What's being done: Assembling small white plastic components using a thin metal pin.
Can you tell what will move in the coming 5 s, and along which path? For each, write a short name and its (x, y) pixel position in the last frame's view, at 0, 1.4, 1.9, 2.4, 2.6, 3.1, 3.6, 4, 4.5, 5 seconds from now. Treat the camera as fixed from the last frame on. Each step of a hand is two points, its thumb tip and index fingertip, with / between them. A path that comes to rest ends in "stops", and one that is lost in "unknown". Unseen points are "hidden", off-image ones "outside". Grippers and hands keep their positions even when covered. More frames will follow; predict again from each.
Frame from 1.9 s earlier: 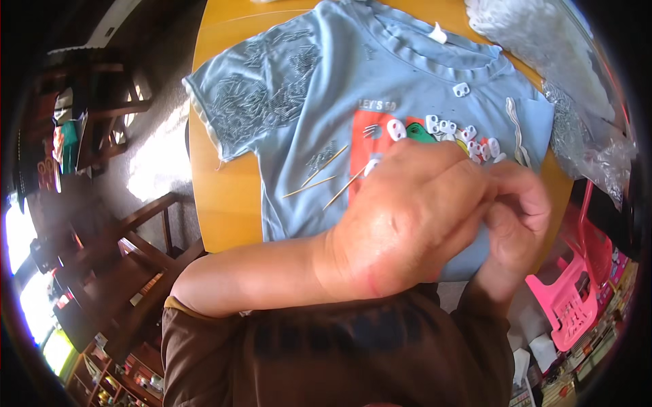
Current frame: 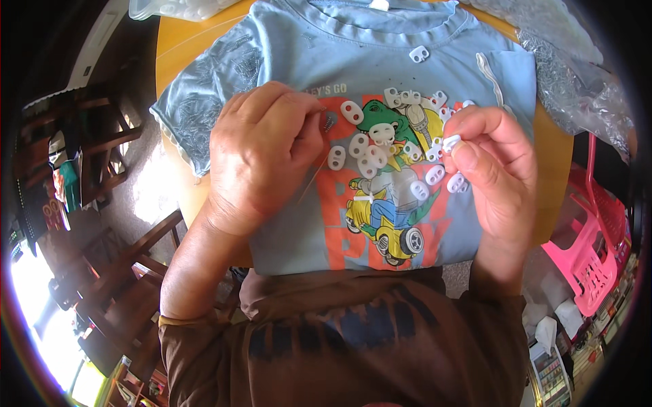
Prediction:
flat white plastic cord-lock insert: hidden (428, 163) (425, 162) (421, 162) (420, 162) (413, 165) (414, 161) (410, 159) hidden hidden
left hand: (307, 114)/(310, 108) (408, 182)/(394, 147) unknown

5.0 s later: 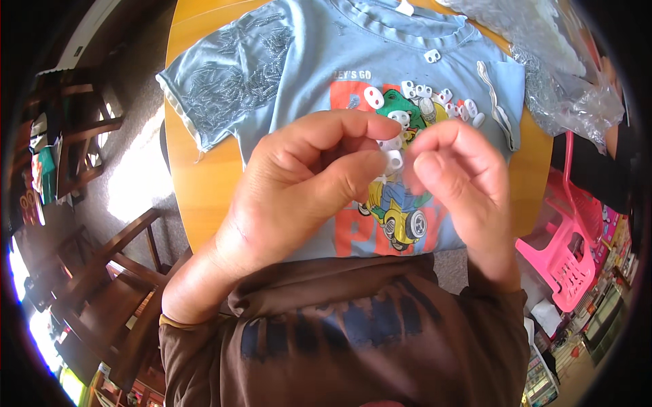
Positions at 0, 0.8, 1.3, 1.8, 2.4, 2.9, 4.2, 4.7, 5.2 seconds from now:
flat white plastic cord-lock insert: hidden (336, 249) (324, 234) (312, 200) (311, 191) (309, 190) (331, 197) (328, 202) (335, 200)
oval white plastic cord-lock housing: hidden (381, 149) (379, 149) (375, 172) (346, 185) (346, 180) (344, 186) (347, 186) (344, 191)
small metal spring: hidden hidden (335, 241) (328, 210) (327, 196) (327, 192) hidden (339, 194) hidden
left hand: (378, 167)/(387, 138) (322, 254)/(334, 239) (316, 245)/(320, 226) (309, 215)/(307, 193) (305, 196)/(305, 180) (309, 195)/(308, 178) (323, 208)/(329, 174) (319, 211)/(327, 170) (327, 213)/(334, 164)
right hand: (421, 167)/(415, 155) (346, 257)/(359, 249) (390, 159)/(392, 143) (382, 178)/(379, 152) (368, 202)/(355, 174) (355, 202)/(355, 178) (356, 200)/(351, 175) (358, 203)/(355, 178) (358, 206)/(352, 184)

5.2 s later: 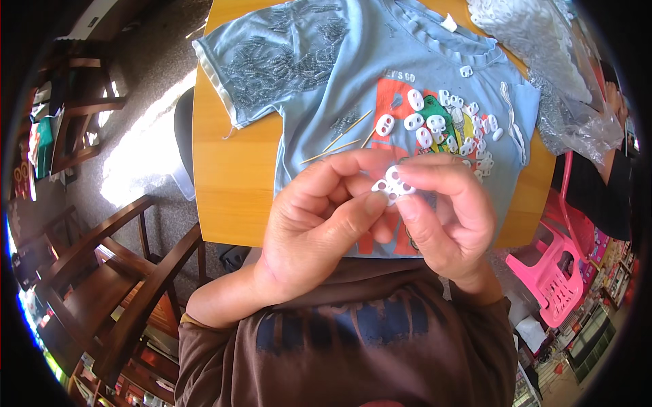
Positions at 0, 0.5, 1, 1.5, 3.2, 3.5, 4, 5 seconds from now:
flat white plastic cord-lock insert: (384, 189) (393, 201) (398, 209) (408, 213) (403, 226) (397, 221) (182, 184) hidden
oval white plastic cord-lock housing: (399, 180) (400, 188) (406, 197) (414, 202) (405, 222) (399, 218) (181, 182) hidden
left hand: (377, 201)/(384, 155) (378, 215)/(392, 162) (389, 225)/(395, 172) (392, 233)/(397, 197) (391, 250)/(394, 218) (384, 240)/(390, 209) (173, 202)/(167, 183) (384, 105)/(410, 88)
right hand: (406, 197)/(408, 174) (398, 222)/(404, 175) (403, 222)/(409, 185) (410, 226)/(411, 186) (406, 238)/(405, 210) (404, 237)/(400, 203) (430, 201)/(433, 155) (567, 148)/(552, 121)

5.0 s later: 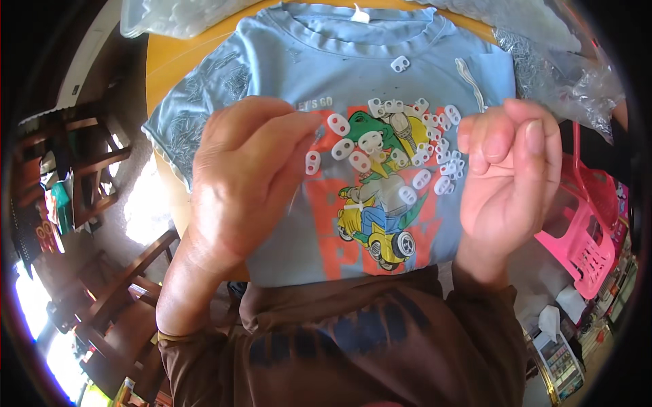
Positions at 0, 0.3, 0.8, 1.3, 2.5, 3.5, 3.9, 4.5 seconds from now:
flat white plastic cord-lock insert: hidden hidden hidden (372, 158) (283, 252) (288, 249) (277, 241) (276, 236)
small metal spring: hidden hidden hidden hidden hidden hidden (310, 200) (287, 239)
left hand: (294, 146)/(309, 122) (339, 146)/(361, 127) (352, 158)/(365, 138) (365, 171)/(356, 144) (285, 260)/(279, 250) (287, 256)/(283, 249) (273, 251)/(272, 237) (270, 245)/(275, 228)
right hand: (543, 133)/(510, 100) (557, 135)/(529, 95) (518, 129)/(484, 99) (394, 178)/(391, 150) (332, 164)/(329, 155) (338, 144)/(346, 142) (331, 196)/(319, 183) (309, 237)/(291, 223)

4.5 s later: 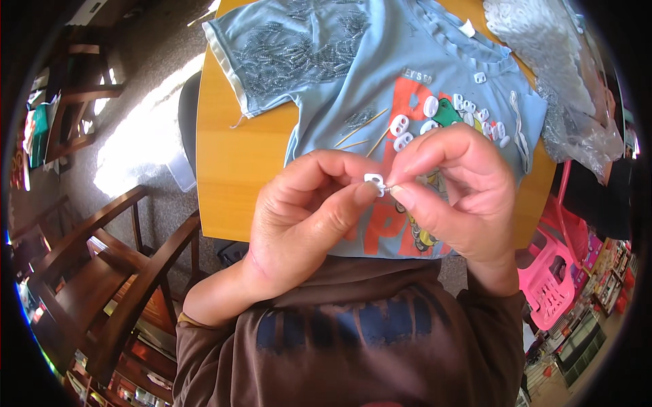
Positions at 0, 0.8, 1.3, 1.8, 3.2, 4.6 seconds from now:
flat white plastic cord-lock insert: (375, 183) (374, 186) (367, 188) (369, 193) (352, 185) (385, 189)
oval white plastic cord-lock housing: hidden hidden hidden hidden (440, 147) (419, 181)
small metal spring: (388, 188) (385, 189) hidden hidden (364, 189) (401, 194)
left hand: (367, 192)/(373, 175) (368, 198)/(370, 176) (363, 202)/(365, 190) (356, 193)/(362, 178) (346, 199)/(341, 176) (380, 201)/(378, 176)
right hand: (407, 192)/(413, 169) (398, 185)/(409, 179) (394, 191)/(401, 185) (391, 190)/(399, 186) (466, 148)/(476, 142) (431, 174)/(411, 150)

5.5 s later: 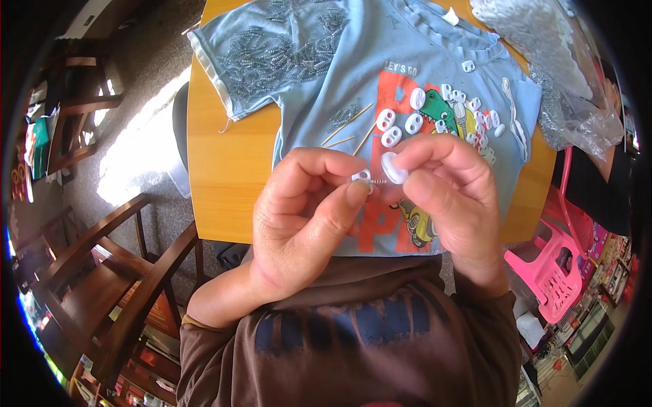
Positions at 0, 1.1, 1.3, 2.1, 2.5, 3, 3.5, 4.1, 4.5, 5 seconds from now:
flat white plastic cord-lock insert: (362, 178) (360, 176) (361, 176) (363, 179) (370, 181) (375, 185) (379, 190) (388, 206) (392, 206) (395, 202)
oval white plastic cord-lock housing: (394, 168) (387, 176) (387, 175) (384, 178) (387, 174) (386, 177) (390, 182) (394, 193) (402, 197) (399, 190)
left hand: (357, 189)/(353, 166) (360, 190)/(355, 169) (362, 191)/(356, 167) (361, 197)/(355, 173) (367, 198)/(361, 168) (372, 202)/(370, 159) (377, 210)/(381, 158) (379, 229)/(384, 174) (377, 223)/(386, 179) (377, 213)/(385, 170)
right hand: (412, 182)/(402, 160) (398, 194)/(397, 171) (395, 194)/(393, 170) (395, 189)/(395, 166) (397, 189)/(397, 163) (395, 184)/(391, 166) (402, 188)/(398, 170) (387, 227)/(391, 181) (392, 225)/(394, 181) (391, 220)/(391, 173)

